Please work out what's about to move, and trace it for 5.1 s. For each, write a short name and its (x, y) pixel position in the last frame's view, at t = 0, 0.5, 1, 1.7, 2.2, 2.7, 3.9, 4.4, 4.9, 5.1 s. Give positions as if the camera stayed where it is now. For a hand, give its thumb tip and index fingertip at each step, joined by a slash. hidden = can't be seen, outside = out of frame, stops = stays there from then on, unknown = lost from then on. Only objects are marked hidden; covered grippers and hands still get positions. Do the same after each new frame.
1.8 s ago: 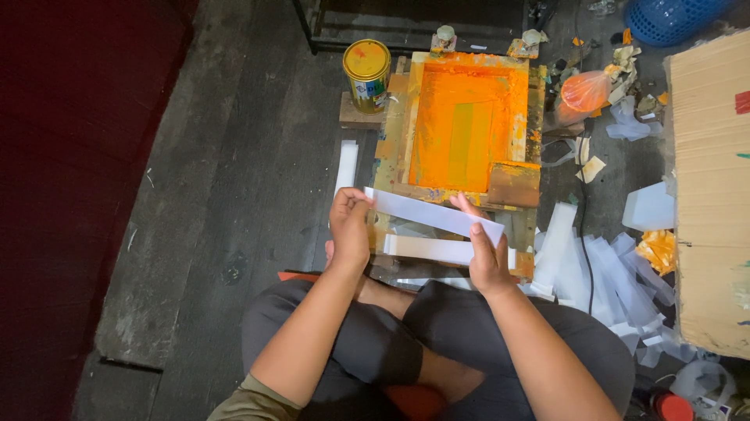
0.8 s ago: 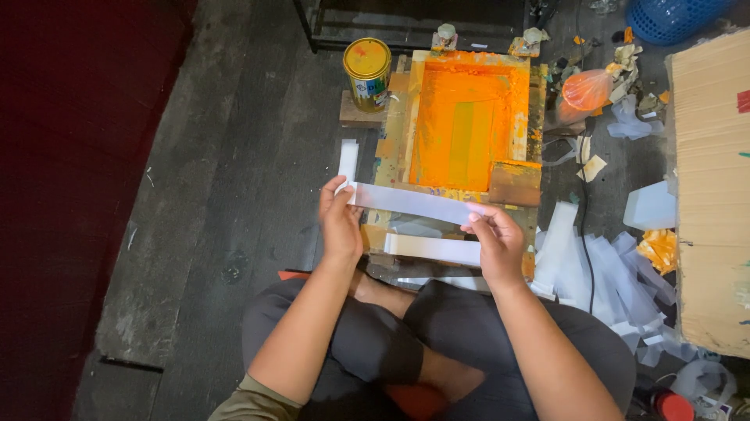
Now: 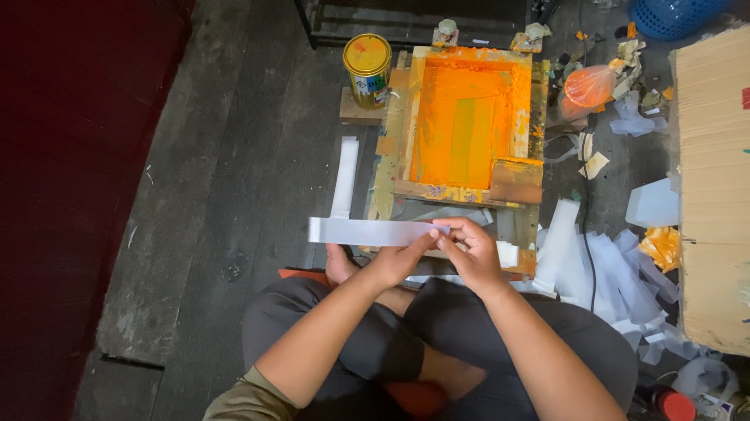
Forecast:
translucent white plastic strip: (380, 233) (403, 209) (428, 201) (431, 197) (432, 194) (434, 198) (510, 257) (506, 247) (437, 204) (426, 205)
left hand: (441, 233)/(450, 228) (407, 194)/(398, 193) (362, 181)/(374, 175) (370, 184)/(375, 182) (375, 189)/(375, 180) (376, 195)/(379, 184) (425, 254)/(449, 223) (433, 251)/(447, 227) (376, 199)/(375, 188) (372, 202)/(370, 189)
right hand: (435, 237)/(434, 221) (457, 221)/(459, 208) (480, 211)/(482, 200) (484, 207)/(486, 202) (487, 209)/(488, 201) (500, 213)/(496, 204) (462, 235)/(455, 192) (462, 228)/(450, 193) (496, 208)/(481, 183) (483, 210)/(471, 196)

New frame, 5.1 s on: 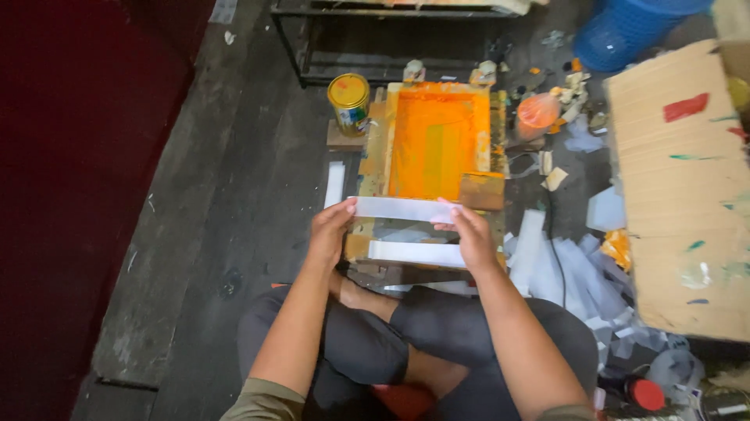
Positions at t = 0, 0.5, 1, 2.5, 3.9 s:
translucent white plastic strip: (403, 209) (402, 240) (391, 254) (401, 258) (421, 256)
left hand: (356, 207)/(354, 198) (368, 228)/(377, 205) (359, 255)/(393, 245) (358, 239)/(350, 231) (411, 300)/(416, 273)
right hand: (453, 211)/(442, 200) (439, 240)/(438, 228) (441, 255)/(441, 246) (454, 266)/(454, 254) (449, 216)/(441, 169)

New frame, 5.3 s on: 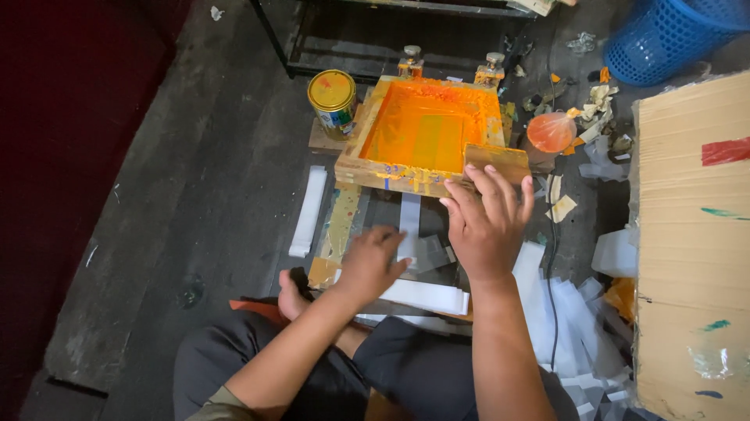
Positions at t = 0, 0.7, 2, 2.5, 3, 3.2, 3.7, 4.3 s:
wooden squeegee: (496, 165) (498, 167) (498, 168) (497, 168) (496, 169) (496, 169) (494, 172) (491, 180)
left hand: (408, 263)/(406, 233) (428, 283)/(417, 245) (429, 284)/(420, 248) (430, 283)/(420, 247) (428, 267)/(423, 231) (418, 257)/(411, 219) (404, 241)/(386, 203) (404, 241)/(383, 204)
right hand: (444, 195)/(447, 184) (444, 197)/(448, 187) (444, 199)/(449, 190) (443, 199)/(448, 191) (443, 200)/(448, 191) (442, 201)/(448, 191) (442, 204)/(450, 189) (441, 212)/(455, 186)

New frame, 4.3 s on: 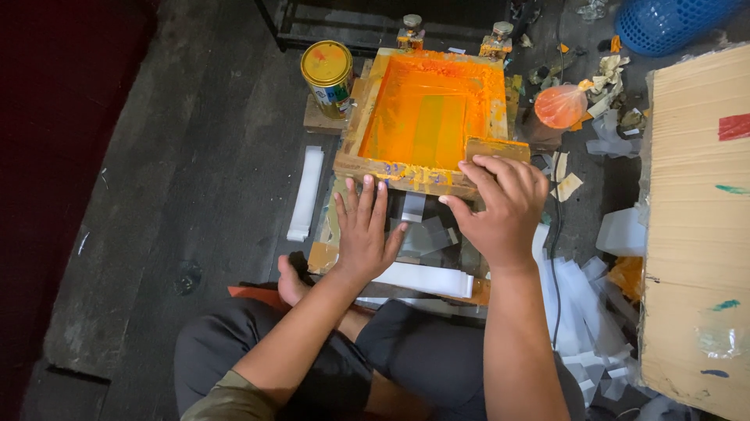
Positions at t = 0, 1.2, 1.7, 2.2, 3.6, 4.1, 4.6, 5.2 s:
wooden printing screen with orange ink: (429, 118) (429, 121) (428, 122) (428, 122) (434, 140) stops
wooden squeegee: (497, 157) (493, 164) (492, 164) (493, 165) (472, 207) (470, 208) (469, 210) (463, 217)
right hand: (446, 192)/(461, 164) (445, 200)/(468, 164) (447, 200)/(467, 164) (445, 201)/(466, 163) (435, 230)/(442, 182) (435, 233)/(445, 175) (452, 238)/(455, 173) (452, 245)/(447, 190)

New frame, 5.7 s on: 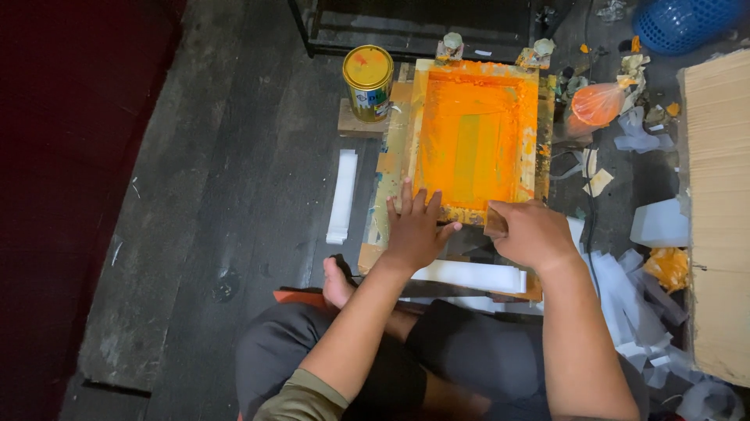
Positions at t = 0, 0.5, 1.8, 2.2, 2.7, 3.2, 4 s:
wooden squeegee: (506, 219) (509, 215) (472, 165) (473, 201) (471, 180) (473, 137) (469, 210)
left hand: (460, 223)/(438, 195) (456, 221)/(429, 180) (442, 190)/(425, 157) (431, 235)/(413, 202) (438, 229)/(415, 194) (444, 169)/(423, 136) (424, 233)/(413, 200)
right hand: (501, 241)/(491, 202) (507, 225)/(498, 206) (465, 183)/(459, 148) (466, 214)/(462, 198) (465, 183)/(467, 182) (467, 143)/(470, 140) (465, 226)/(456, 213)

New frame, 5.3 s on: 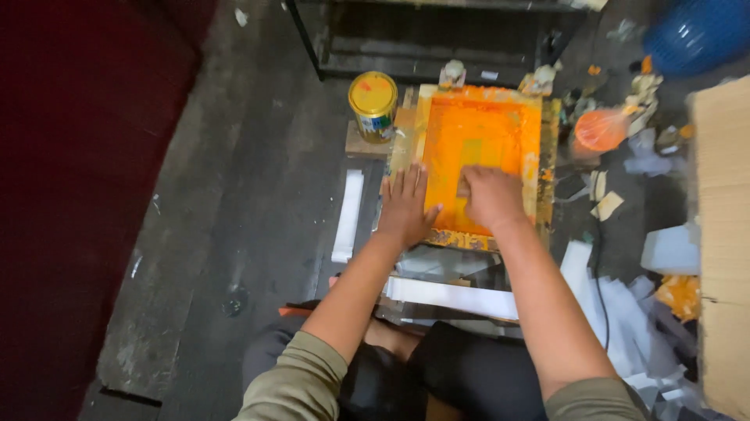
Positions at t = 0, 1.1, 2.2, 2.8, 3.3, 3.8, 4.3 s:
wooden squeegee: (473, 185) (475, 177) (464, 239) (466, 171) (459, 205) (461, 228) (470, 163)
left hand: (441, 206)/(424, 170) (456, 211)/(442, 181) (458, 250)/(451, 234) (461, 175)/(458, 162) (454, 212)/(455, 192) (453, 234)/(449, 225) (458, 167)/(458, 155)
right hand: (476, 196)/(465, 173) (474, 190)/(468, 181) (476, 252)/(464, 229) (479, 175)/(468, 154) (471, 222)/(462, 206) (470, 239)/(469, 237) (481, 171)/(477, 154)

